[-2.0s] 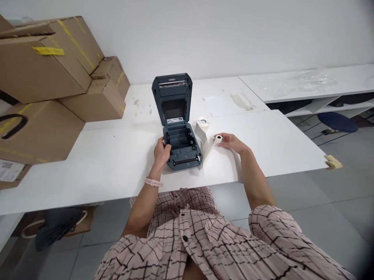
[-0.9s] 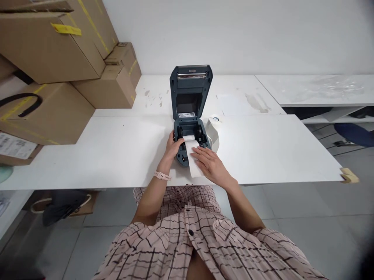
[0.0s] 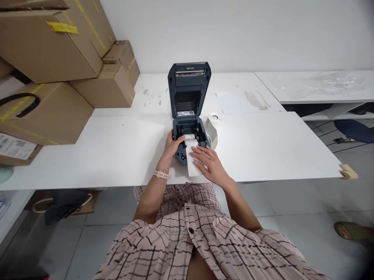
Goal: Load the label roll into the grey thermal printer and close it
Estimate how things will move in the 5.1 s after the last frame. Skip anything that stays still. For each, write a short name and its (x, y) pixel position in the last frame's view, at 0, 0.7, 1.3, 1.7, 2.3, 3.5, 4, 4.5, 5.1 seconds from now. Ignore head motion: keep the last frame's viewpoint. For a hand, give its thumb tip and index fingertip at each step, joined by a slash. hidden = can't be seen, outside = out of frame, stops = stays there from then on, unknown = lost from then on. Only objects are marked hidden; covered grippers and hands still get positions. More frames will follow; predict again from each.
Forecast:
grey thermal printer: (189, 121) (191, 128) (190, 139) (190, 139) (190, 121) stops
small narrow label roll: (189, 138) (189, 138) hidden hidden hidden (190, 137) (188, 140) (241, 137) (231, 134)
left hand: (185, 137)/(178, 129) (191, 160)/(174, 145) (186, 148)/(173, 139) (189, 167)/(188, 173) (182, 165)/(183, 172) (181, 139)/(177, 132) (177, 139)/(176, 131) stops
right hand: (195, 163)/(188, 156) (217, 87)/(199, 90) (204, 149)/(194, 141) (206, 149)/(200, 139) (194, 154)/(192, 148) (192, 132)/(188, 134) (190, 142)/(181, 138) (237, 143)/(234, 137) (218, 128)/(213, 115)

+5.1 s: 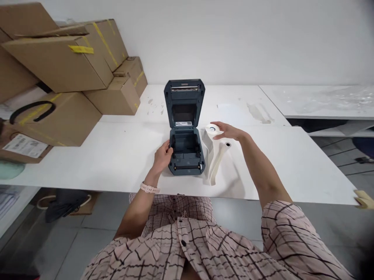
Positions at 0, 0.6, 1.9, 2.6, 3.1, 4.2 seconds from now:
grey thermal printer: (185, 131) (185, 131) (185, 131) (184, 131) (185, 148) (185, 149)
large wide label roll: (212, 131) (181, 143) (184, 142) (184, 142) hidden hidden
left hand: (172, 148)/(172, 139) (172, 149)/(174, 140) (173, 147)/(172, 139) (180, 167)/(172, 152) (159, 159)/(156, 150) (184, 179)/(182, 182)
right hand: (214, 139)/(211, 126) (186, 153)/(180, 138) (181, 173)/(178, 164) (204, 88)/(200, 82) (199, 152)/(196, 144) (196, 157)/(205, 144)

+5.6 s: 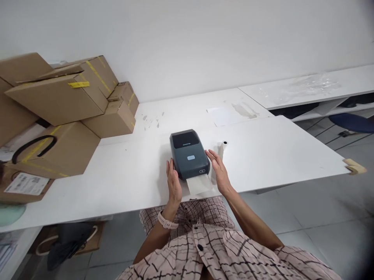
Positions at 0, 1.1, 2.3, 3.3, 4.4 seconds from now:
grey thermal printer: (189, 154) (184, 139) stops
small narrow label roll: (224, 145) (224, 145) (224, 145) (186, 151) (188, 155)
large wide label roll: hidden (186, 148) (206, 132) (206, 136) (206, 136)
left hand: (173, 169)/(171, 159) (176, 157)/(175, 152) (175, 157)/(175, 151) (177, 157)/(176, 151) (180, 155)/(174, 150)
right hand: (212, 159)/(208, 150) (182, 141)/(177, 128) (206, 139)/(204, 122) (186, 154)/(179, 150) (195, 172)/(186, 171)

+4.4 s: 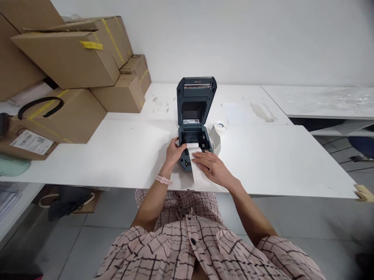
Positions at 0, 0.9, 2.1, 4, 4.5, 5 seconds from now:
grey thermal printer: (194, 128) (194, 128) (194, 128) (194, 128) (198, 139) (195, 129)
left hand: (186, 143)/(181, 138) (187, 143)/(181, 137) (192, 160)/(181, 149) unknown
right hand: (199, 164)/(190, 161) (198, 166)/(190, 162) (221, 124)/(220, 108) (202, 160)/(198, 152) (219, 143)/(223, 124) (200, 100)/(212, 75)

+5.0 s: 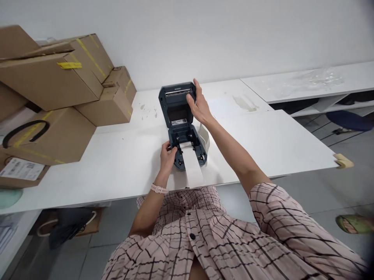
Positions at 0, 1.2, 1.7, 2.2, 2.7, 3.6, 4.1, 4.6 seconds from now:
small narrow label roll: (185, 145) (182, 146) (233, 133) (223, 134) stops
large wide label roll: (204, 128) (204, 128) (204, 128) (204, 128) (208, 121) (183, 140) stops
right hand: (181, 102)/(188, 78) (186, 145)/(176, 145) (232, 140)/(230, 133) (227, 132)/(224, 121) (207, 125)/(206, 116) (181, 148)/(175, 137) (187, 169)/(183, 159) (186, 171)/(182, 159)

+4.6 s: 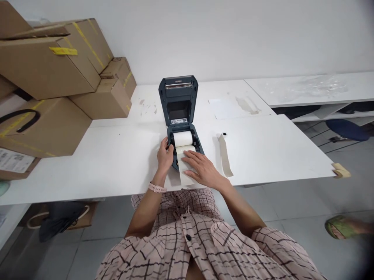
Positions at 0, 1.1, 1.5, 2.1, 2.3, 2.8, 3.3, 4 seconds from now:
grey thermal printer: (181, 127) (185, 139) (185, 144) (186, 143) (185, 146) (185, 146) (185, 144) (186, 141)
left hand: (171, 144)/(168, 136) (178, 166)/(167, 155) (177, 153)/(164, 146) (179, 165)/(169, 159) (189, 175)/(186, 181) (179, 174)/(179, 182) (169, 157)/(167, 147) (163, 151)/(165, 138)
right hand: (184, 172)/(180, 159) (202, 129)/(194, 124) (196, 153)/(202, 135) (197, 154)/(202, 137) (197, 154)/(202, 137) (189, 160)/(185, 147) (207, 152)/(205, 139) (215, 142)/(205, 130)

